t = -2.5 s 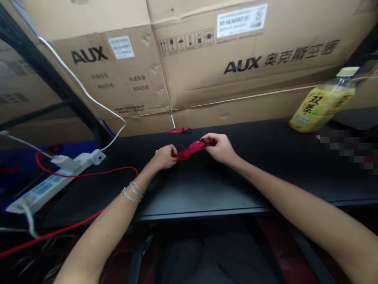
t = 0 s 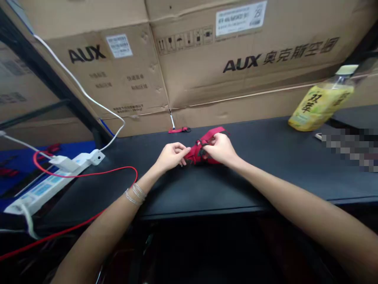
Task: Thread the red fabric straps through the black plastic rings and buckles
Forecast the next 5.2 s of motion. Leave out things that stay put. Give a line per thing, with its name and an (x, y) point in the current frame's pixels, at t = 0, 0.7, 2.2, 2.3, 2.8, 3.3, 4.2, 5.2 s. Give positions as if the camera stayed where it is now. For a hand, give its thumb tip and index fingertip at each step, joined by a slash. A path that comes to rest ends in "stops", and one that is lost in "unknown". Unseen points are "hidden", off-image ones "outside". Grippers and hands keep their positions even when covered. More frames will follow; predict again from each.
red fabric strap: (201, 148) (204, 151) (200, 160) (199, 160) (197, 164) stops
black plastic slider buckle: (200, 148) (200, 150) (207, 153) (207, 154) (207, 159) (207, 159) (208, 160) hidden
left hand: (191, 149)/(188, 153) (189, 153)/(188, 154) (194, 168)/(194, 162) (194, 168)/(194, 162) (195, 176)/(195, 161) (194, 167)/(194, 162) (195, 169)/(193, 163) (194, 170)/(193, 164)
right hand: (203, 147)/(203, 145) (212, 131)/(214, 136) (201, 164)/(199, 154) (203, 170)/(200, 156) (204, 170)/(203, 163) (199, 169)/(203, 162) (200, 174)/(201, 162) (196, 170)/(197, 163)

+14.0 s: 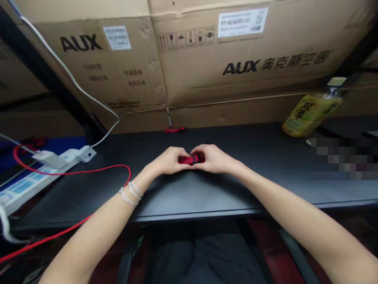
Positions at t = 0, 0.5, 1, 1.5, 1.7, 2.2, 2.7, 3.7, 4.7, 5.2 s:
red fabric strap: (190, 159) (190, 155) (190, 156) (191, 157) (191, 157) (190, 158) (195, 163) (193, 160) (190, 153) (187, 150)
black plastic slider buckle: (196, 159) (195, 155) (195, 156) (193, 157) (193, 158) (192, 156) (194, 157) (197, 160) (199, 153) (201, 151)
left hand: (195, 168)/(190, 165) (192, 161)/(190, 159) (190, 163)/(189, 162) (190, 160)/(186, 167) (187, 160)/(184, 165) (181, 162)/(182, 162) (187, 159)/(186, 161) (186, 156)/(185, 159) (178, 153)/(179, 154) (171, 150)/(174, 150)
right hand: (193, 168)/(191, 157) (194, 166)/(200, 161) (199, 160)/(200, 165) (196, 162)/(199, 168) (197, 164)/(201, 168) (188, 172)/(189, 157) (193, 168)/(194, 166) (197, 165)/(199, 168) (200, 162)/(199, 162) (199, 160)/(200, 159)

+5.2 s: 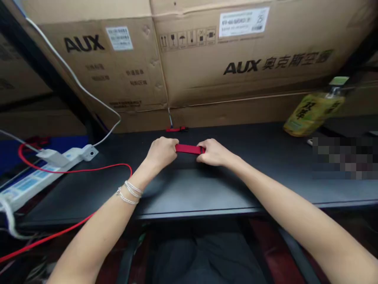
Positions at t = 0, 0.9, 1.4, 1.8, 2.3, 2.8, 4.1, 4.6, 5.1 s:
red fabric strap: (187, 149) (183, 144) (165, 135) (152, 138) (169, 145) (172, 148) (168, 143) (174, 141) (180, 149)
black plastic slider buckle: (201, 150) (202, 148) (209, 145) (214, 140) (206, 148) (203, 155) (201, 166) (201, 166) hidden
black plastic ring: hidden (199, 152) (206, 147) (214, 140) (207, 148) (203, 155) hidden hidden hidden
left hand: (171, 149)/(174, 149) (163, 146)/(166, 147) (145, 138)/(146, 138) (140, 137)/(141, 137) (157, 144)/(156, 145) (159, 146)/(160, 147) (167, 131)/(156, 143) (169, 129)/(161, 146) (184, 133)/(195, 149)
right hand: (200, 159)/(200, 158) (201, 157)/(202, 156) (209, 152)/(208, 151) (205, 145)/(209, 146) (197, 156)/(203, 155) (196, 164)/(199, 159) (196, 148)/(195, 150) (192, 153)/(191, 153) (186, 161)/(189, 164)

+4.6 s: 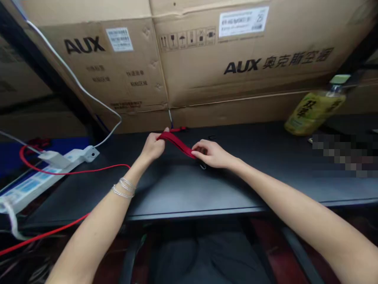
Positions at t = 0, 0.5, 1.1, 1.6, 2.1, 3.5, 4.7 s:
red fabric strap: (175, 141) (181, 149) (178, 153) (182, 152) (184, 154) (183, 150) (187, 149)
left hand: (170, 129)/(162, 146) (185, 133)/(197, 149) (184, 135)/(178, 155) (187, 136)/(191, 156) (183, 135)/(195, 158) (183, 137)/(186, 150) (179, 155)/(175, 146)
right hand: (193, 153)/(192, 153) (188, 161)/(191, 164) (191, 157)/(194, 159) (196, 166)/(193, 160) (189, 177)/(193, 164) (188, 165)/(193, 163) (201, 147)/(200, 146)

